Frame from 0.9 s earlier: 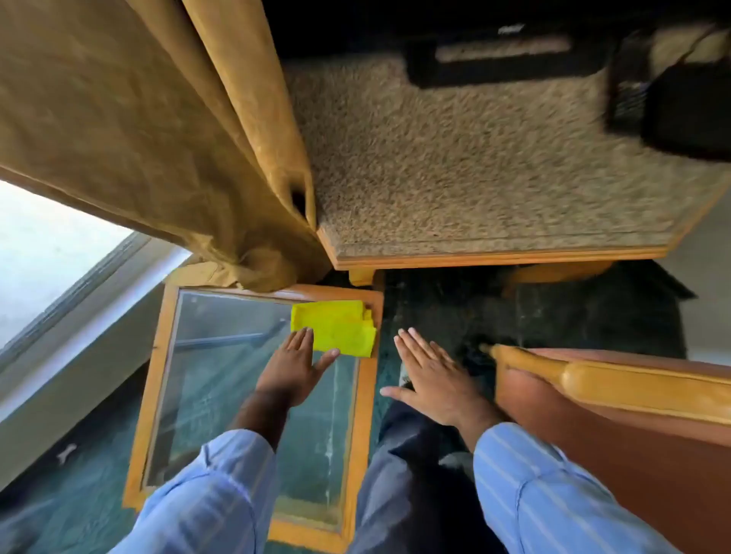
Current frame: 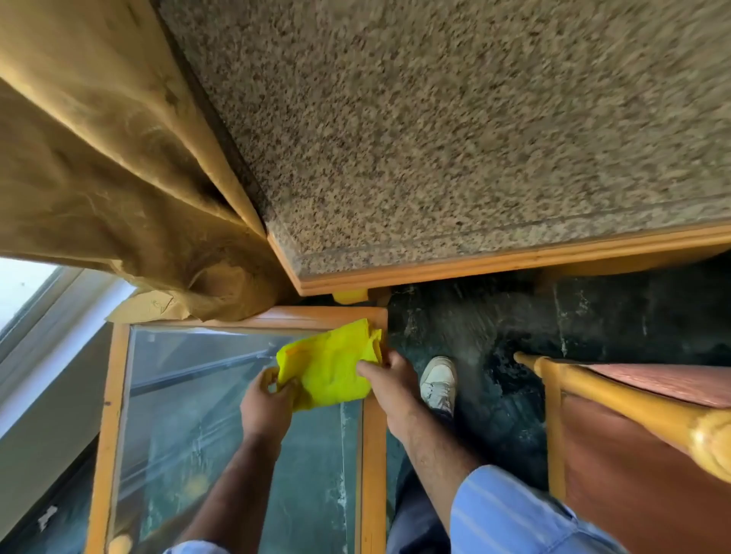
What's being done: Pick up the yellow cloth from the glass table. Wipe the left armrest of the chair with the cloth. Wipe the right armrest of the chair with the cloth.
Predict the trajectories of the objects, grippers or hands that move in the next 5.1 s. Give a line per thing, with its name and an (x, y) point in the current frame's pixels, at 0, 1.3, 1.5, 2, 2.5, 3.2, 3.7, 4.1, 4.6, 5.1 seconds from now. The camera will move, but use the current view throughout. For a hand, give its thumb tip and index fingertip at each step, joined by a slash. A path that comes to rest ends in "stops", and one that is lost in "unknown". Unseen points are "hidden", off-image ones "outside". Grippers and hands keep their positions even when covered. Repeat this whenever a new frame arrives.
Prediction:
yellow cloth: (329, 366) outside outside outside outside outside outside hidden outside outside
left hand: (298, 384)/(294, 384) outside outside outside outside outside outside unknown
right hand: (360, 371)/(367, 363) outside outside outside outside outside outside unknown

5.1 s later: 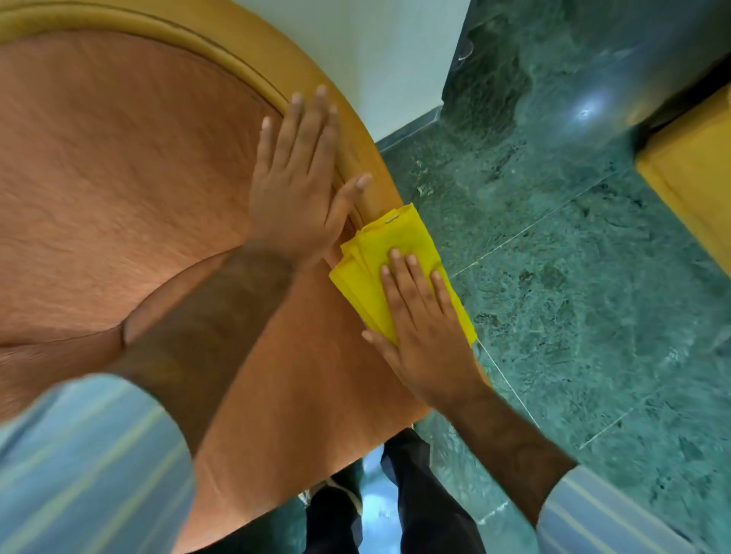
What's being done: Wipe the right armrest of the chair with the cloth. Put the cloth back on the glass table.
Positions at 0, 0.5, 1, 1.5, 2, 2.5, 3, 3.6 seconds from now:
yellow cloth: (400, 280) (380, 221) (465, 405) (421, 286) (428, 306) (304, 268) outside outside
left hand: (363, 173)/(328, 112) (361, 157)/(349, 100) (365, 161)/(348, 100) (365, 160)/(348, 101) (415, 265)/(358, 259) (238, 284)/(219, 276) outside outside
right hand: (367, 324)/(389, 266) (361, 285)/(386, 225) (452, 468)/(470, 403) (368, 310)/(413, 247) (457, 334)/(461, 331) (344, 284)/(358, 263) outside outside

